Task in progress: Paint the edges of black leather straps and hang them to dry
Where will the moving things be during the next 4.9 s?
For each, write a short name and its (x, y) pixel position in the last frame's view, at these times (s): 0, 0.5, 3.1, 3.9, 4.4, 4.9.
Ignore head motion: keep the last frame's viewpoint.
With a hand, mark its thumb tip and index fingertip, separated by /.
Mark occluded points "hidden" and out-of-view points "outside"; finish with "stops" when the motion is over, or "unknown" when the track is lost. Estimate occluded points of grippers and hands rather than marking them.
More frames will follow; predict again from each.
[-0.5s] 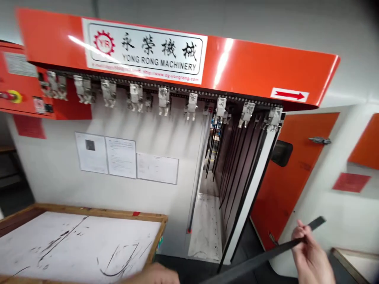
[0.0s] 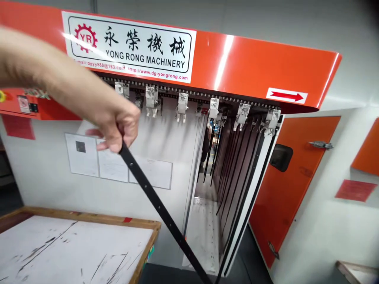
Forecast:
black leather strap: (230, 262) (210, 222) hidden hidden hidden hidden

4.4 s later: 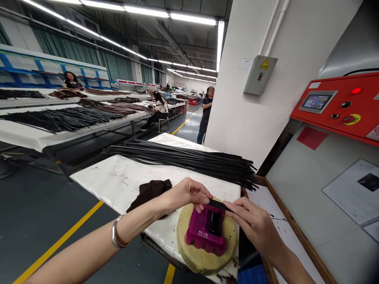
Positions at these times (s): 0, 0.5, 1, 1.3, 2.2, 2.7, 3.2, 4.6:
black leather strap: (219, 205) (220, 214) (215, 220) (216, 222) (231, 225) (231, 220) (230, 210) (232, 230)
left hand: (214, 205)/(213, 201) (210, 210)/(207, 213) (204, 215)/(200, 220) (206, 215)/(202, 220) (216, 221)/(216, 227) (225, 226)/(223, 227) (212, 207)/(219, 209) (172, 213)/(178, 200)
right hand: (230, 214)/(221, 204) (229, 217)/(228, 226) (228, 224)/(223, 231) (229, 225)/(225, 233) (243, 224)/(242, 234) (236, 210)/(244, 223) (239, 216)/(242, 229) (243, 233)/(238, 236)

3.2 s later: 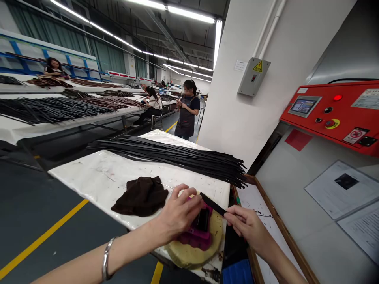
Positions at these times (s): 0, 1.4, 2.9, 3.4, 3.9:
black leather strap: (217, 207) (218, 227) hidden hidden hidden
left hand: (198, 204)/(205, 207) (158, 211)/(165, 198) unknown
right hand: (225, 213)/(227, 226) (228, 230)/(223, 233) unknown

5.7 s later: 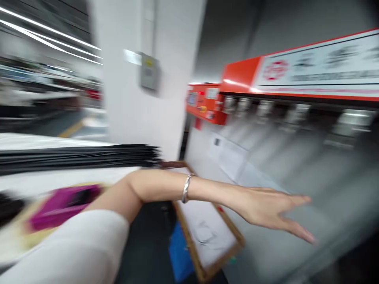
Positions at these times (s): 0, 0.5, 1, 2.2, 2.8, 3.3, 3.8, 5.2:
black leather strap: hidden hidden (56, 179) (77, 185) (65, 200) (57, 207) (57, 207) (76, 186)
left hand: (317, 242)/(310, 196) (40, 173)/(39, 170) (21, 183)/(25, 181) (47, 187)/(53, 189) (47, 203)/(44, 208) (38, 205)/(34, 213) (37, 204)/(31, 213) (56, 195)/(55, 195)

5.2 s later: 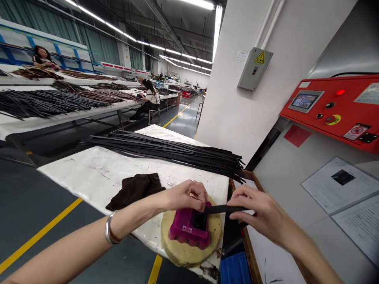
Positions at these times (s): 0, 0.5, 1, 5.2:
black leather strap: (220, 209) (211, 214) (205, 218) hidden
left hand: (205, 213)/(206, 213) (173, 166)/(176, 168) (147, 193)/(147, 185) unknown
right hand: (232, 211)/(228, 208) (219, 217)/(214, 216) (212, 220)/(207, 222) unknown

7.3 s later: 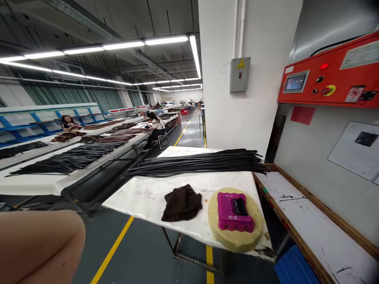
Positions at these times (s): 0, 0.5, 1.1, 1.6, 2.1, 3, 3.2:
black leather strap: hidden hidden (201, 169) (211, 151) (243, 175) (235, 200) (235, 201)

